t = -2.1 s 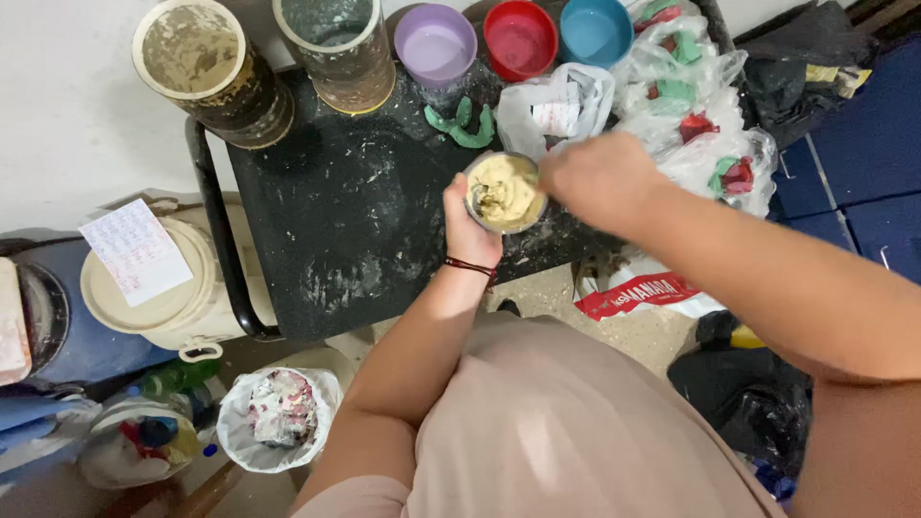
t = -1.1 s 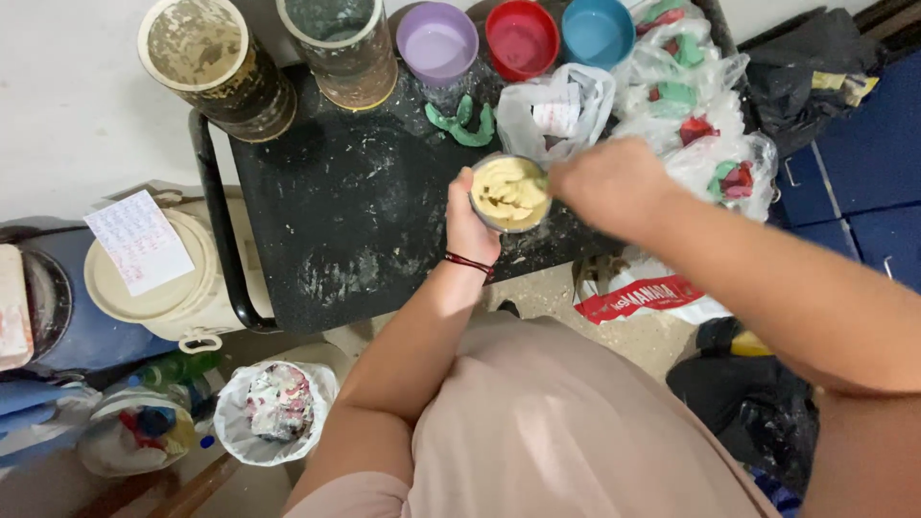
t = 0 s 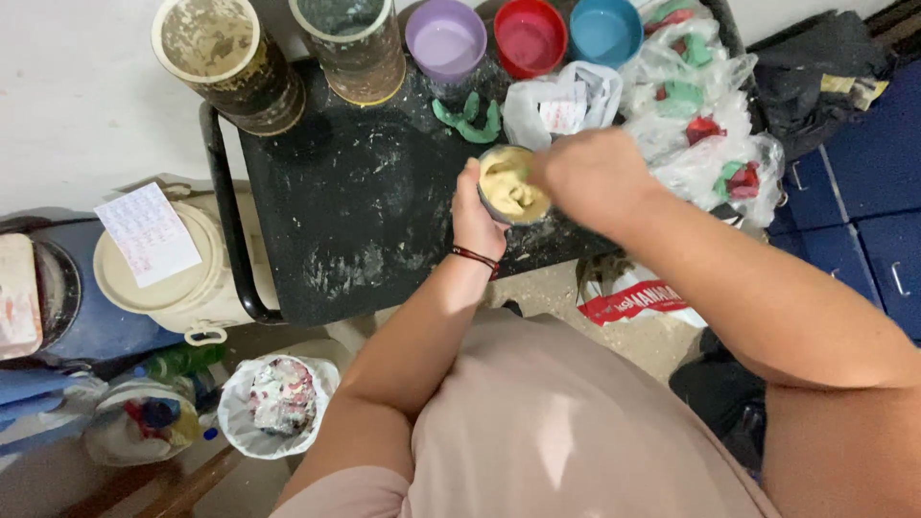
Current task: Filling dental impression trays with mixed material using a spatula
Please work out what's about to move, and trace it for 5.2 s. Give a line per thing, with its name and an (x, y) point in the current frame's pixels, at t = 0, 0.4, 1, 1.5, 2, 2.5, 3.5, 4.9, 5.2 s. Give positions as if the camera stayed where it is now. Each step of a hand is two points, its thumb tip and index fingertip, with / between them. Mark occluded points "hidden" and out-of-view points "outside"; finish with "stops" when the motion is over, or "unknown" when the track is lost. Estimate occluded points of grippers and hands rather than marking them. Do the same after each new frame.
small mixing cup of yellow paste: (514, 186) (520, 196) (519, 194) (526, 221) (531, 213) (455, 214) (223, 246) (256, 226) (249, 218)
green plastic spatula: (528, 178) (558, 189) (553, 201) (523, 221) (504, 189) (479, 215) (249, 234) (304, 238) (297, 255)
left hand: (475, 158)/(498, 159) (474, 161)/(514, 160) (479, 160)/(504, 151) (478, 168)/(529, 179) (487, 186)/(505, 170) (422, 218)/(411, 191) (182, 229)/(208, 204) (218, 215)/(226, 186) (186, 214)/(219, 181)
right hand: (543, 166)/(556, 183) (572, 188)/(552, 183) (571, 201)/(574, 222) (542, 203)/(544, 200) (518, 154)/(522, 162) (488, 220)/(507, 214) (266, 234)/(273, 237) (320, 242)/(318, 241) (309, 261)/(305, 249)

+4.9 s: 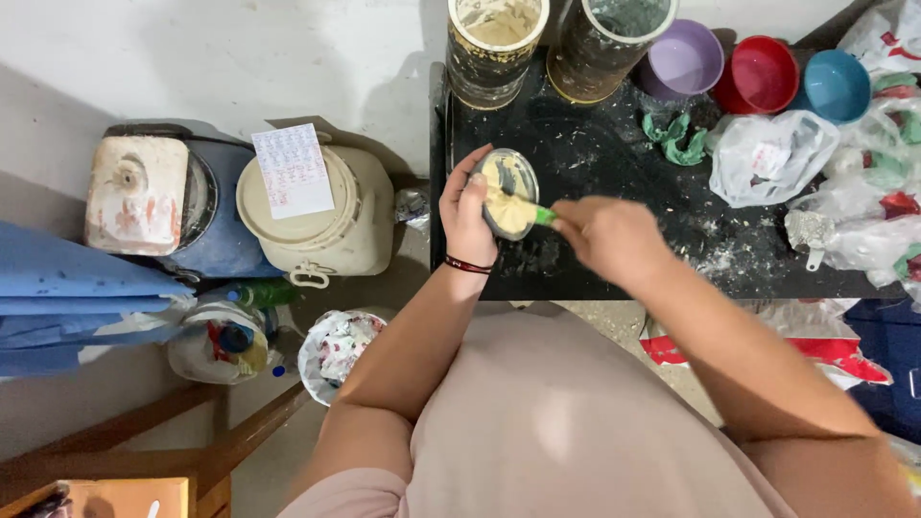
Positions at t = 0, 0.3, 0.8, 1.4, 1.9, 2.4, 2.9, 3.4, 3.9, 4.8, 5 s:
small mixing cup of yellow paste: (508, 194) (504, 186) (418, 231) (421, 274) (422, 272) (420, 271) (453, 218) (524, 208) (603, 232) (746, 257) (748, 252)
green plastic spatula: (541, 216) (534, 231) (577, 149) (530, 147) (537, 147) (538, 152) (534, 184) (608, 233) (687, 284) (750, 250) (765, 251)
left hand: (483, 177)/(488, 151) (460, 170)/(478, 144) (361, 217)/(392, 196) (366, 261)/(394, 246) (370, 255)/(398, 240) (367, 255)/(398, 243) (404, 186)/(436, 176) (497, 172)/(520, 173) (597, 193)/(606, 191) (666, 215)/(668, 196) (631, 124)/(620, 113)
right hand: (559, 224)/(553, 222) (548, 240)/(542, 227) (591, 158)/(586, 153) (544, 149)/(536, 140) (550, 154)/(544, 145) (548, 156)/(544, 147) (542, 194)/(536, 178) (627, 246)/(630, 233) (712, 296)/(706, 316) (776, 265)/(784, 248) (808, 265)/(817, 242)

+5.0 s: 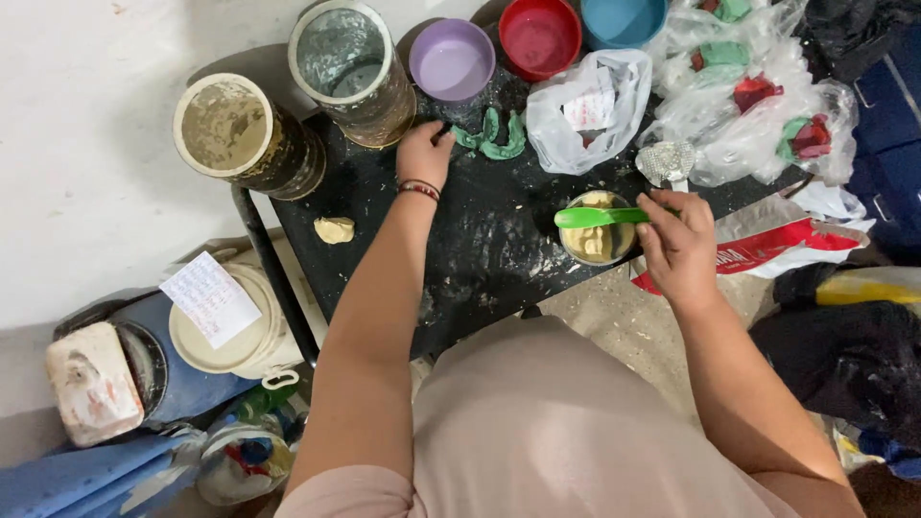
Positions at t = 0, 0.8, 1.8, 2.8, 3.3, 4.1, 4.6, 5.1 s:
green plastic spatula: (610, 216) (613, 213) (613, 213) (612, 202) (546, 232) (345, 280) (362, 257) (393, 225)
green dental impression tray: (475, 134) (329, 200) (331, 230) (336, 222) (341, 222) (333, 227) (345, 219) (345, 217)
left hand: (452, 132)/(441, 123) (299, 188)/(301, 187) (303, 218)/(305, 216) (334, 237)/(342, 203) (336, 239)/(343, 206) (325, 224)/(322, 191) (337, 232)/(340, 204) (338, 232)/(338, 205)
right hand: (644, 222)/(639, 198) (557, 249)/(553, 235) (446, 283)/(433, 270) (651, 215)/(638, 190) (559, 267)/(552, 259) (353, 302)/(343, 283) (378, 279)/(364, 260) (417, 240)/(402, 226)

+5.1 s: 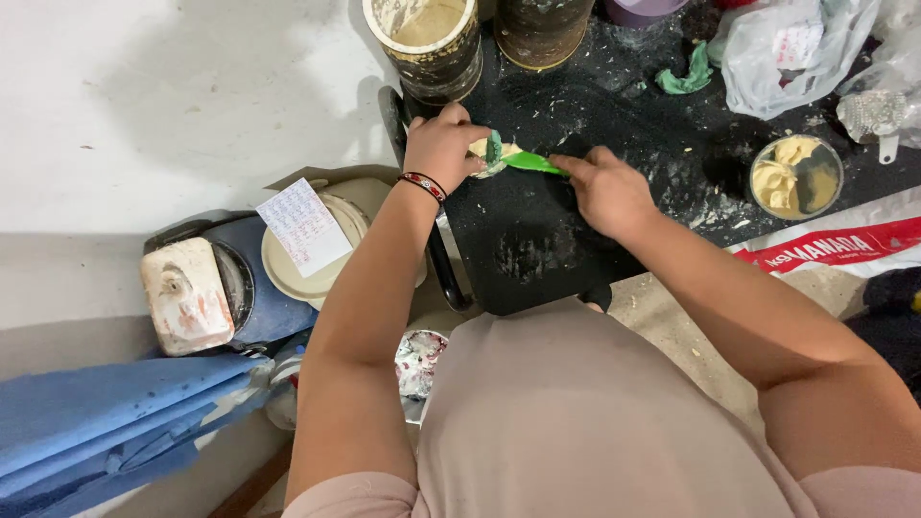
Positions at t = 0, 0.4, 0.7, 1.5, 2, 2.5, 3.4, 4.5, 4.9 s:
small mixing cup of yellow paste: (796, 177) (796, 177) (796, 177) (818, 182) (794, 178) stops
green plastic spatula: (540, 164) (586, 111) (860, 158) outside (599, 119) (474, 135) (474, 119) (457, 133) (435, 152)
left hand: (484, 164)/(488, 135) (486, 167)/(484, 127) (635, 194)/(636, 144) (809, 234)/(863, 130) (576, 223)/(567, 189) (476, 218)/(469, 207) (471, 216)/(468, 214) (476, 226)/(467, 212) (478, 226)/(470, 206)
right hand: (573, 180)/(557, 164) (622, 136)/(597, 113) (892, 198)/(881, 170) outside (638, 123)/(632, 99) (520, 98)/(504, 104) (524, 77)/(495, 84) (487, 108)/(497, 108) (491, 109)/(465, 116)

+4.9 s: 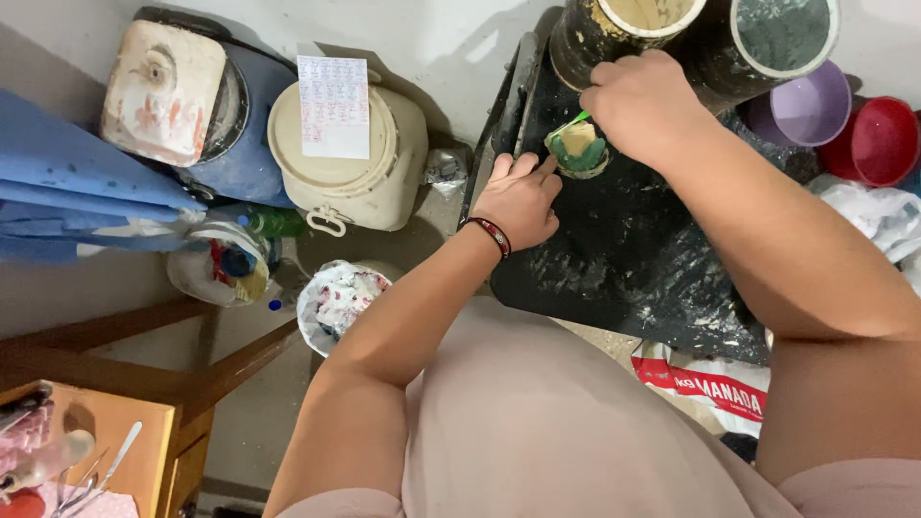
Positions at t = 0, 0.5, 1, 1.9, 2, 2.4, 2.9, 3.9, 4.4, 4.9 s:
small mixing cup of yellow paste: (805, 331) (805, 331) (805, 331) (805, 331) (805, 331) (805, 331) (805, 331) (805, 331) (821, 355) (826, 352)
green plastic spatula: (571, 122) hidden hidden (643, 130) (646, 138) (641, 142) (612, 131) (861, 330) (809, 365) (829, 389)
left hand: (547, 213)/(548, 191) (560, 239)/(538, 236) (562, 241)/(539, 237) (564, 230)/(543, 224) (559, 218)/(548, 204) (564, 213)/(561, 177) (568, 213)/(563, 163) (693, 282)/(692, 271) (795, 374)/(899, 329) (777, 373)/(889, 327)
right hand: (628, 120)/(604, 110) (589, 119)/(579, 134) (571, 141)/(570, 150) (667, 143)/(666, 130) (670, 153)/(669, 139) (667, 141)/(662, 135) (635, 123)/(628, 118) (896, 362)/(879, 348) (820, 396)/(818, 380) (836, 422)/(840, 407)

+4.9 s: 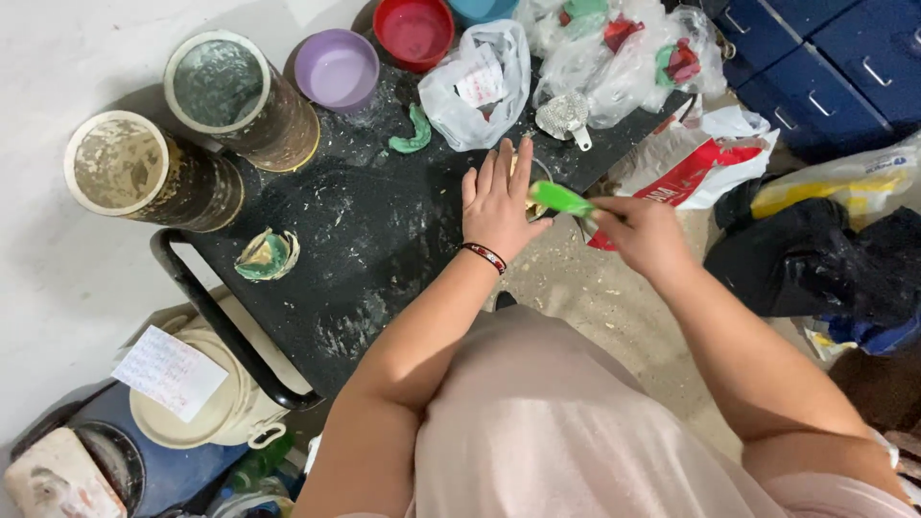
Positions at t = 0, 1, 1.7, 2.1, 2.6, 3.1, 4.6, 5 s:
small mixing cup of yellow paste: (534, 187) (494, 193) (494, 193) (494, 193) (494, 193) (494, 193) (413, 269) (343, 297)
green plastic spatula: (570, 203) (359, 205) (241, 247) (245, 237) (284, 226) (321, 257) (412, 256) (377, 271)
left hand: (544, 225)/(525, 141) (361, 293)/(349, 273) (277, 329)/(277, 326) (276, 327)/(278, 329) (289, 324)/(283, 319) (289, 306)/(267, 286) (357, 256)/(396, 222) (327, 285)/(320, 256)
right hand: (597, 219)/(591, 204) (395, 214)/(377, 200) (254, 205)/(231, 232) (266, 203)/(240, 221) (317, 207)/(304, 207) (346, 271)/(336, 253) (432, 237)/(426, 236) (404, 259)/(423, 261)

